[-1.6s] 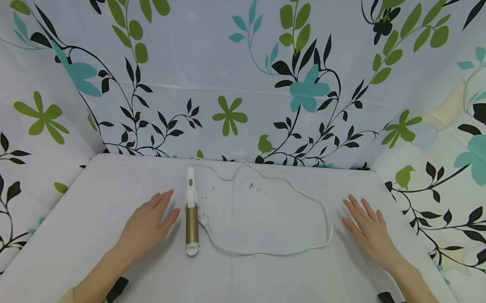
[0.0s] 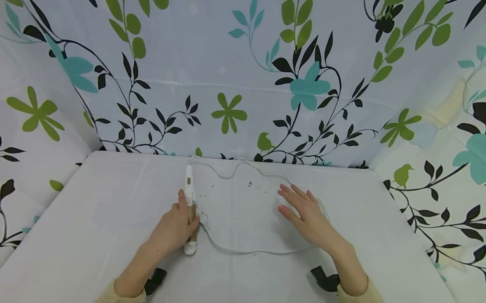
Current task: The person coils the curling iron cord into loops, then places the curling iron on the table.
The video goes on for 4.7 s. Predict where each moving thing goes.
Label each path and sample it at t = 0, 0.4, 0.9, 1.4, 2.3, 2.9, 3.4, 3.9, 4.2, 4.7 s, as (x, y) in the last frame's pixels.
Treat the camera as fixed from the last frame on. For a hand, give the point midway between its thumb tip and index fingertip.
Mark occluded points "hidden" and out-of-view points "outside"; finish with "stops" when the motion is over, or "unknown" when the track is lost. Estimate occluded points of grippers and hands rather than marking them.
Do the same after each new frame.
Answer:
white and gold curling iron with cord: (190, 206) (189, 200) (192, 193) (198, 195) (202, 189) (210, 190) (214, 193) (211, 192) (216, 200) (220, 208)
left hand: (185, 205) (181, 199) (184, 195) (191, 201) (192, 193) (200, 192) (205, 197) (199, 197) (202, 203) (207, 212)

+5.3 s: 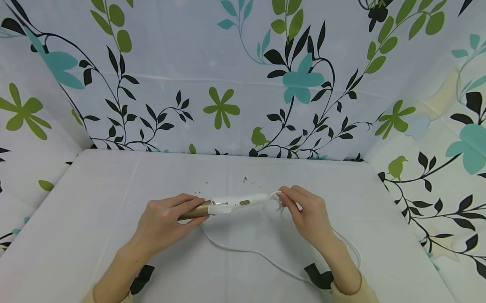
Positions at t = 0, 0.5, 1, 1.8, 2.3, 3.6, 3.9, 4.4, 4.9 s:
right hand: (275, 195) (275, 195) (276, 195) (265, 208) (261, 215) (264, 214) (265, 212) (265, 211) (270, 207)

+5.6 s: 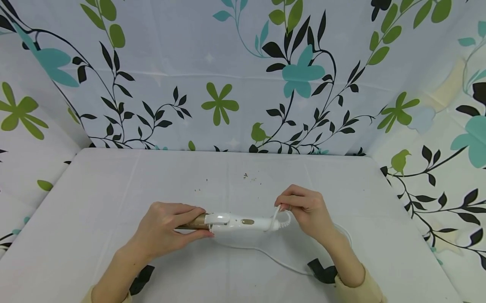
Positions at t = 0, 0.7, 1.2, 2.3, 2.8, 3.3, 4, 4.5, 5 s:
white and gold curling iron with cord: (215, 221) (216, 219) (213, 212) (213, 207) (211, 203) (206, 196) (206, 198) (204, 201) (207, 204)
left hand: (207, 227) (208, 225) (205, 217) (207, 212) (204, 209) (200, 203) (198, 204) (197, 209) (199, 215)
right hand: (273, 206) (268, 201) (265, 201) (257, 209) (261, 204) (262, 197) (257, 211) (259, 214) (267, 213)

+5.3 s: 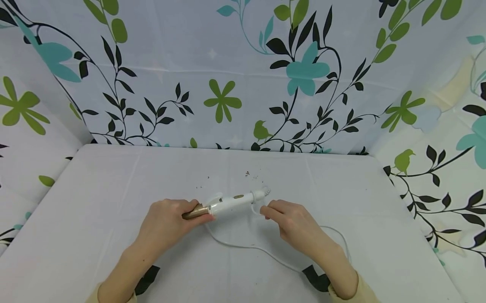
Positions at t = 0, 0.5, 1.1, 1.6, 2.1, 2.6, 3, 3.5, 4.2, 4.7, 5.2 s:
white and gold curling iron with cord: (213, 208) (214, 211) (216, 215) (220, 223) (220, 224) (219, 225) (220, 226) (222, 230) (224, 223) (217, 211) (211, 204)
left hand: (199, 220) (200, 222) (201, 225) (208, 230) (211, 230) (211, 230) (211, 230) (215, 233) (215, 227) (209, 217) (202, 210)
right hand: (270, 214) (268, 211) (270, 207) (266, 208) (270, 203) (269, 203) (269, 204) (266, 209) (270, 198) (267, 204) (259, 210)

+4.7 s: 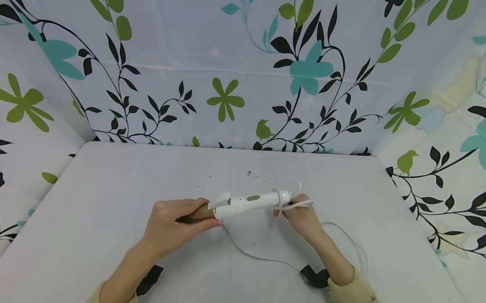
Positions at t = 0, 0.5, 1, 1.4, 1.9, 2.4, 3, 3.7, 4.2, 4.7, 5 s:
white and gold curling iron with cord: (219, 210) (213, 202) (211, 196) (204, 191) (207, 196) (219, 210) (226, 223) (229, 233) (229, 231) (231, 224) (228, 217)
left hand: (212, 216) (205, 209) (204, 208) (198, 198) (198, 203) (203, 223) (211, 231) (219, 237) (220, 235) (223, 230) (221, 224)
right hand: (269, 203) (261, 209) (269, 194) (258, 211) (257, 221) (262, 214) (265, 210) (266, 211) (271, 205) (271, 194) (275, 187)

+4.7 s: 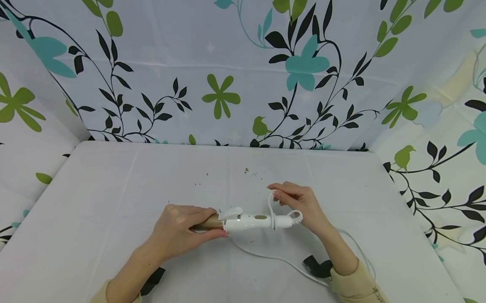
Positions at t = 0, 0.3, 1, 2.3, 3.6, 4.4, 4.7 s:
white and gold curling iron with cord: (227, 222) (225, 216) (216, 199) (208, 197) (219, 213) (226, 220) (226, 221)
left hand: (219, 228) (217, 222) (209, 208) (200, 206) (206, 222) (213, 226) (213, 228)
right hand: (268, 192) (272, 185) (257, 199) (256, 207) (256, 209) (253, 210) (263, 200)

